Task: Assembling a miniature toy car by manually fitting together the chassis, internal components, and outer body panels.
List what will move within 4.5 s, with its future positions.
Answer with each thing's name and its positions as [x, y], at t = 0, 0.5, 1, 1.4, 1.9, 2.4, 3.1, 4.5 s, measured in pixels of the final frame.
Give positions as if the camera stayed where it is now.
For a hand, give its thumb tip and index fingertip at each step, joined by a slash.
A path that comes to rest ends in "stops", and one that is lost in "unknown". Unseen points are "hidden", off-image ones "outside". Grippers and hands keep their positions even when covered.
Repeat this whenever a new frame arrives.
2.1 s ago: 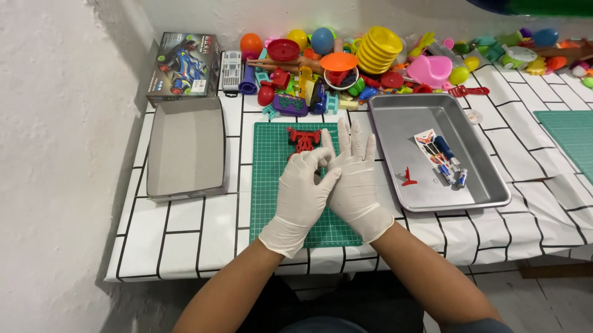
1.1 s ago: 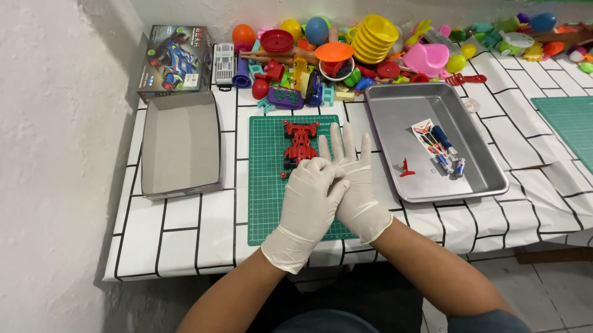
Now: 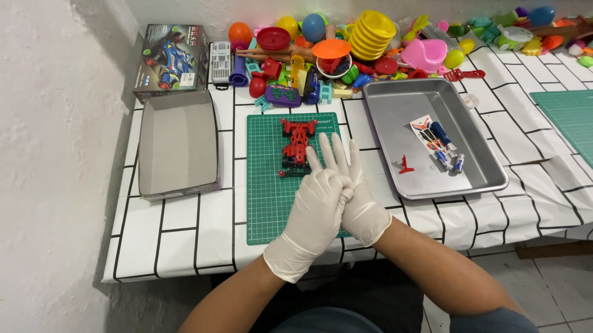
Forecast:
small red spoiler piece: [405, 166] [405, 166] [405, 166] [405, 166] [405, 166] [405, 166] [405, 166] [370, 139]
left hand: [352, 187]/[346, 193] [343, 207]/[345, 195] [357, 190]/[374, 186] [370, 200]/[381, 201] [254, 140]/[308, 111] [240, 128]/[285, 85] [270, 123]/[307, 124] [295, 149]/[287, 148]
right hand: [332, 170]/[313, 144] [305, 151]/[335, 106] [315, 226]/[306, 159] [392, 207]/[323, 148] [334, 206]/[340, 179] [292, 252]/[286, 247] [285, 250]/[287, 232] [368, 143]/[371, 137]

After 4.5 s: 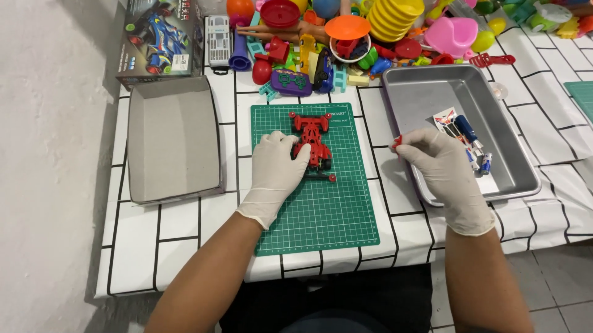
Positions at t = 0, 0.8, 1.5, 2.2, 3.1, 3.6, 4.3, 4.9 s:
red toy car: [311, 145] [316, 147] [314, 136] [305, 129] stops
small red spoiler piece: [397, 142] [331, 142] [334, 131] [322, 158] [319, 155] [318, 159] [321, 157] [316, 165]
left hand: [308, 148]/[297, 147] [311, 150]/[306, 145] [324, 142]/[310, 126] [320, 136]/[302, 119] [323, 143]/[306, 123] [318, 140]/[304, 123] [320, 144]/[305, 130] [311, 131]/[302, 115]
right hand: [394, 147]/[397, 140] [335, 143]/[332, 148] [331, 134]/[331, 136] [326, 156]/[330, 159] [325, 157]/[331, 161] [325, 157]/[330, 160] [326, 154]/[331, 159] [317, 148]/[315, 130]

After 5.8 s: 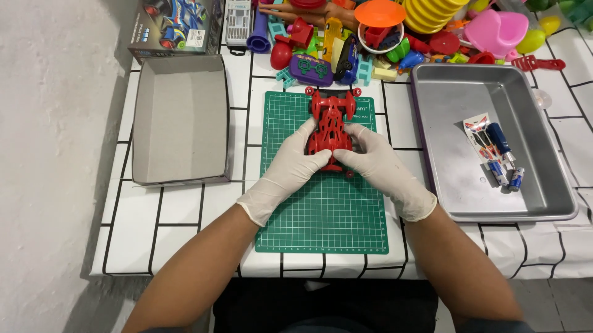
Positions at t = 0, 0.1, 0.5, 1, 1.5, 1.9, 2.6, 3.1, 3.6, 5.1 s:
red toy car: [331, 129] [331, 129] [330, 130] [329, 130] [326, 130] [276, 115] [175, 108] [166, 121] [327, 179] [327, 179]
small red spoiler piece: [331, 167] [331, 168] [331, 169] [328, 170] [322, 168] [277, 161] hidden hidden hidden hidden
open gray cardboard box: [182, 120] [182, 120] [182, 120] [182, 120] [182, 120] [182, 120] [182, 120] [182, 120] [195, 123] [327, 165]
left hand: [333, 152]/[322, 113] [334, 152]/[323, 112] [335, 154]/[324, 113] [334, 140]/[327, 113] [331, 140]/[322, 113] [276, 123]/[258, 102] [175, 110]/[174, 99] [162, 120]/[160, 111] [150, 126]/[156, 122] [381, 183]/[380, 168]
right hand: [326, 155]/[330, 131] [326, 153]/[331, 130] [327, 152]/[331, 131] [325, 152]/[329, 130] [323, 149]/[328, 127] [291, 154]/[292, 118] [206, 120]/[192, 107] [203, 122]/[194, 109] [234, 132]/[237, 106] [486, 130]/[476, 111]

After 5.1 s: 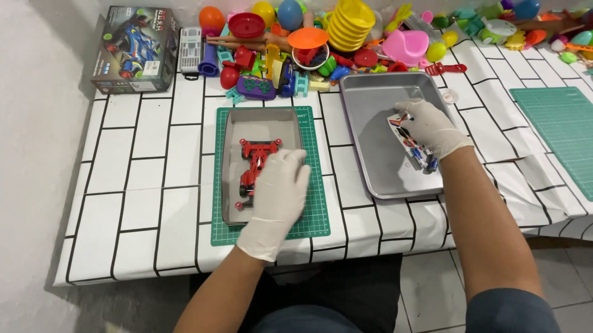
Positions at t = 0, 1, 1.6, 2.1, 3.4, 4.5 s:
colorful sticker sheet: [404, 131] [402, 131] [380, 97] [270, 149] [276, 153] [280, 156]
left hand: [307, 169]/[307, 158] [382, 118]/[382, 118] [367, 79]/[366, 74] [252, 145]/[246, 134] [269, 166]/[268, 154] [233, 164]/[226, 160]
right hand: [404, 123]/[394, 108] [398, 112]/[397, 106] [391, 99]/[392, 95] [284, 153]/[289, 129] [285, 170]/[282, 158] [292, 159]/[301, 155]

